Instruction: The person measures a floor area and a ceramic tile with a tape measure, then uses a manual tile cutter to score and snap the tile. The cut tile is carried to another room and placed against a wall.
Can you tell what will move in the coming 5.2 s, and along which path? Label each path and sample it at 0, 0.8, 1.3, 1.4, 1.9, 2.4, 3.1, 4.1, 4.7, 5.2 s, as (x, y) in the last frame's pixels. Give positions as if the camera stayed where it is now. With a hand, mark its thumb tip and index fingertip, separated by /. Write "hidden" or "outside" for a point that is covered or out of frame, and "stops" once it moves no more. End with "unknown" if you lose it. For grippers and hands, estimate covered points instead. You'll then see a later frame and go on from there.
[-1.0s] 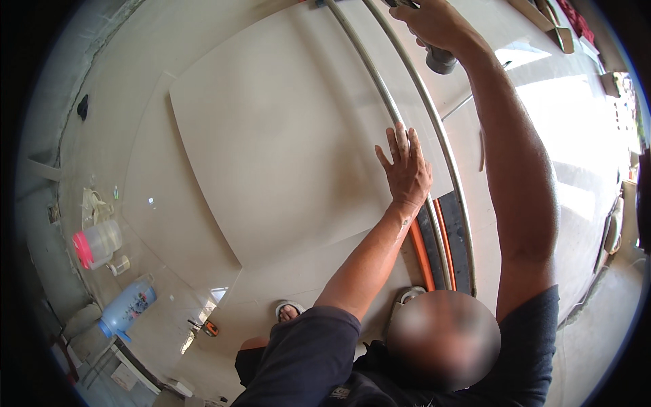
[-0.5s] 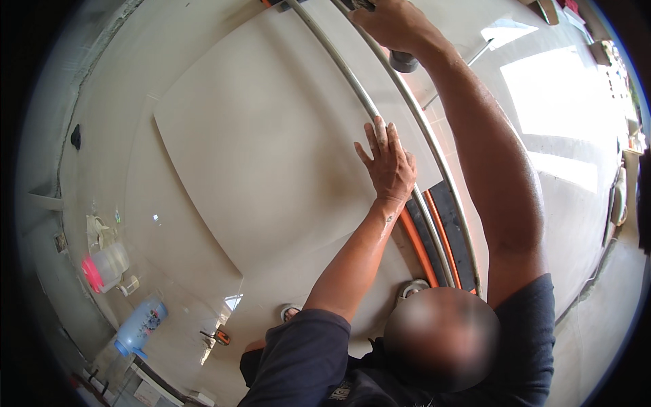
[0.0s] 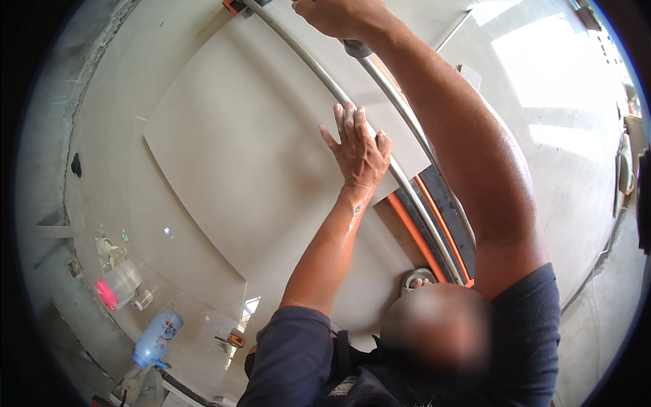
long narrow tile strip: hidden hidden hidden hidden hidden hidden (390, 98) (384, 71) (514, 105) (512, 110)
black sliding tile cutter handle: (338, 20) (337, 23) (332, 17) (333, 19) (346, 31) (425, 134) (476, 282) stops
left hand: (378, 133)/(361, 109) (368, 80)/(359, 75) unknown
right hand: (308, 1)/(319, 8) outside outside outside (321, 16)/(327, 4) (475, 235)/(480, 207) (500, 217)/(495, 205) (420, 97)/(424, 110) (519, 148)/(512, 159) (514, 152)/(512, 161)

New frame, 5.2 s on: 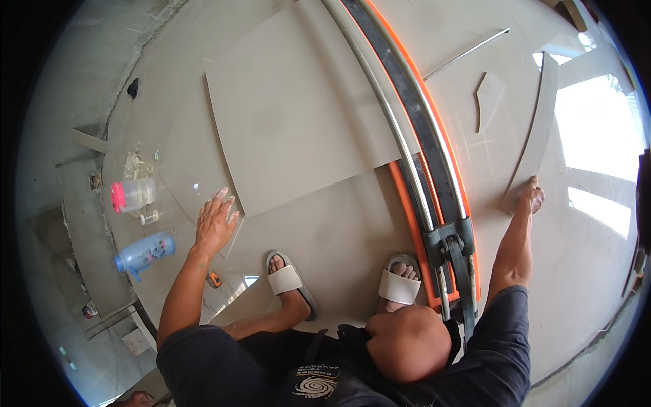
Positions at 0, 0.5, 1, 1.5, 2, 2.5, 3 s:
large beige ceramic tile: (300, 110) (300, 110) (303, 104) (297, 112) (298, 115) (247, 128) hidden
left hand: (234, 215)/(230, 198) (229, 198)/(225, 195) (221, 115)/(220, 120) (225, 73)/(212, 70) (214, 82)/(217, 91) (132, 132)/(139, 143) unknown
right hand: (534, 175)/(531, 188) (501, 160)/(498, 165) (371, 175)/(384, 188) (371, 166)/(378, 179) (402, 165)/(403, 172) (343, 176)/(336, 179) unknown

